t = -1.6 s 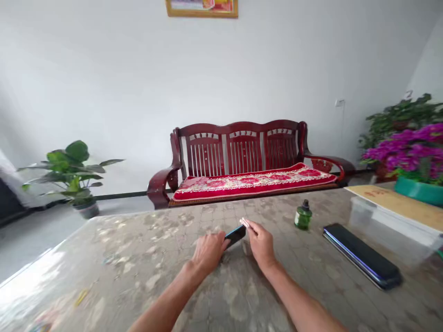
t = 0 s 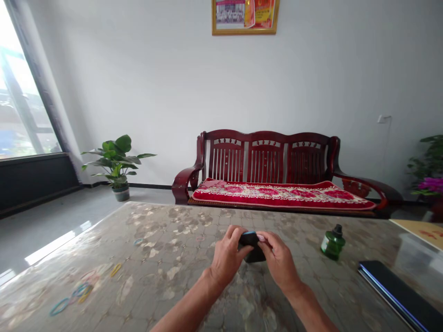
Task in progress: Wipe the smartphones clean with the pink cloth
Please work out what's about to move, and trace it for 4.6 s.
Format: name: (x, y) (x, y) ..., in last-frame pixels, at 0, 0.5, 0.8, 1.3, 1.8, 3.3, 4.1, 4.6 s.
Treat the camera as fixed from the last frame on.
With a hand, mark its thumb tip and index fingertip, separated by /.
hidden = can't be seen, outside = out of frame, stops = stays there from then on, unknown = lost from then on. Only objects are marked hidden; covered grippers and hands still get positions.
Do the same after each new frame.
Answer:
blue iridescent smartphone: (252, 247) (234, 257) (233, 260) (231, 261) (235, 258) (243, 274) stops
small pink cloth: (261, 237) (240, 251) (248, 247) (238, 252) (253, 239) (243, 258) (237, 248) (235, 248)
left hand: (246, 245)/(247, 235) (233, 260)/(235, 258) (226, 268)/(228, 268) (226, 266)/(227, 267) (224, 264)/(226, 264) (244, 313)/(243, 282) (250, 312)/(248, 284) (249, 311)/(247, 284)
right hand: (260, 239)/(254, 236) (247, 256)/(238, 247) (255, 249)/(246, 242) (244, 258)/(233, 248) (257, 246)/(249, 238) (249, 262)/(240, 263) (242, 252)/(233, 250) (240, 252)/(233, 251)

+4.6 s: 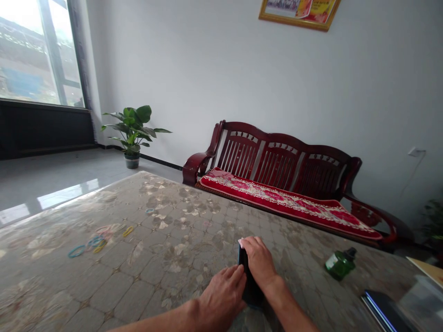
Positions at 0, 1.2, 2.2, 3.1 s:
small pink cloth: (242, 242) (248, 245) (242, 252) (241, 252)
left hand: (247, 305)/(248, 279) (243, 297)/(245, 280) (243, 297)/(244, 282) (242, 296)/(242, 286)
right hand: (246, 247)/(238, 244) (254, 250)/(243, 246) (248, 257)/(239, 255) (248, 257)/(239, 255)

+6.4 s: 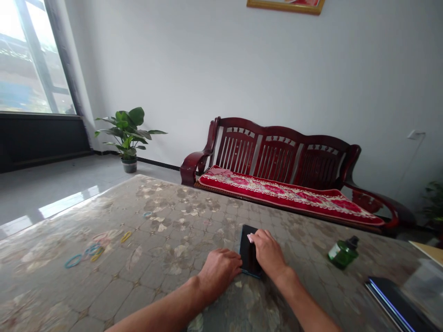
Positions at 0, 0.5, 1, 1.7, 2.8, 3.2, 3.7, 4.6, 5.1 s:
blue iridescent smartphone: (250, 251) (250, 251) (250, 251) (250, 251) (250, 251) (258, 252) (261, 252) (262, 248) (263, 249)
small pink cloth: (251, 237) (252, 241) (247, 248) (242, 251) (251, 250) (245, 258) (256, 242) (265, 235) (249, 246)
right hand: (255, 240)/(248, 243) (256, 243)/(250, 246) (252, 250)/(246, 254) (247, 255)/(240, 260) (256, 252)/(249, 257) (252, 259)/(244, 264) (257, 244)/(253, 240) (272, 239)/(263, 233) (255, 251)/(245, 242)

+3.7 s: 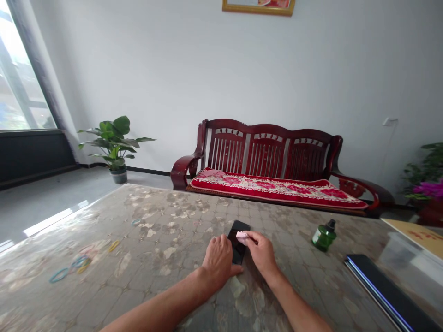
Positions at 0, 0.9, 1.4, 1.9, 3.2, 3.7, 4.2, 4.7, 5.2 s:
blue iridescent smartphone: (237, 242) (239, 239) (241, 239) (239, 238) (241, 237) (239, 236) (243, 236) (245, 236) (248, 233)
small pink cloth: (242, 235) (250, 227) (234, 240) (249, 233) (255, 229) (251, 227) (262, 225) (263, 228) (258, 223)
left hand: (241, 268)/(229, 247) (229, 246)/(231, 246) (228, 247)/(229, 248) (229, 244)/(231, 243) (227, 239)/(230, 238) (226, 237)/(229, 237) (226, 238)/(228, 238) (227, 238)/(231, 237) (237, 237)/(231, 241)
right hand: (243, 237)/(239, 233) (256, 230)/(248, 226) (239, 243)/(230, 236) (253, 236)/(247, 231) (258, 232)/(250, 226) (255, 231)/(247, 225) (267, 229)/(259, 222) (262, 232)/(258, 226) (260, 226)/(253, 220)

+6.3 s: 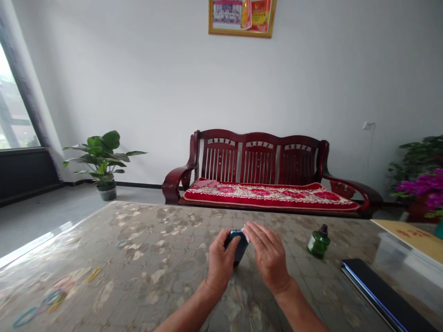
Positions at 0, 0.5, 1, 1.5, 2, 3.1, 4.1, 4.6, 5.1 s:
blue iridescent smartphone: (237, 247) (237, 245) (236, 246) (238, 247) (232, 260) (233, 261) (239, 276) stops
small pink cloth: (246, 231) (247, 230) (249, 236) (246, 235) (239, 249) (250, 245) (241, 248) (239, 253) (243, 244)
left hand: (238, 237)/(238, 236) (236, 236)/(235, 235) (230, 232)/(227, 231) (229, 238)/(234, 234) (223, 258)/(225, 256) (220, 273)/(223, 256) (238, 309)/(238, 280) (240, 309)/(237, 288) (241, 308)/(239, 289)
right hand: (250, 239)/(242, 226) (252, 238)/(245, 224) (247, 240)/(242, 231) (248, 240)/(239, 233) (243, 252)/(235, 243) (255, 247)/(247, 243) (244, 248)/(238, 244) (244, 255)/(237, 255) (247, 247)/(240, 250)

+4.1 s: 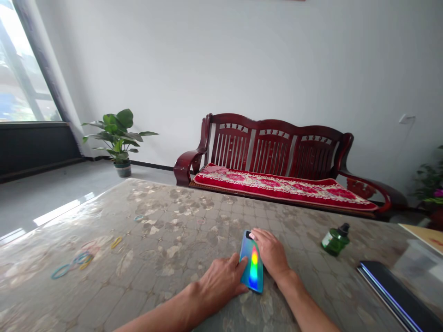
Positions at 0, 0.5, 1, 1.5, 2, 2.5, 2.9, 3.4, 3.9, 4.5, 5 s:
blue iridescent smartphone: (251, 262) (251, 260) (251, 260) (251, 260) (251, 260) (251, 260) (251, 260) (251, 260) (246, 247) stops
small pink cloth: (252, 235) (250, 240) (254, 232) (252, 234) (252, 234) (244, 237) (241, 245) (242, 242) (239, 240) (244, 245) (246, 235)
left hand: (248, 291)/(248, 265) (250, 291)/(247, 272) (251, 290)/(249, 273) (251, 289)/(248, 274) (251, 288)/(248, 275) (250, 289)/(248, 274) (252, 286)/(249, 270) (250, 281)/(248, 265) (243, 268)/(246, 262) (247, 273)/(243, 264) (245, 273)/(243, 263)
right hand: (256, 236)/(249, 231) (255, 242)/(248, 241) (258, 235)/(251, 237) (257, 240)/(250, 239) (257, 238)/(250, 238) (249, 241)/(240, 239) (247, 248)/(238, 246) (247, 246)/(240, 246) (243, 244)/(236, 242) (248, 248)/(240, 248) (251, 238)/(243, 237)

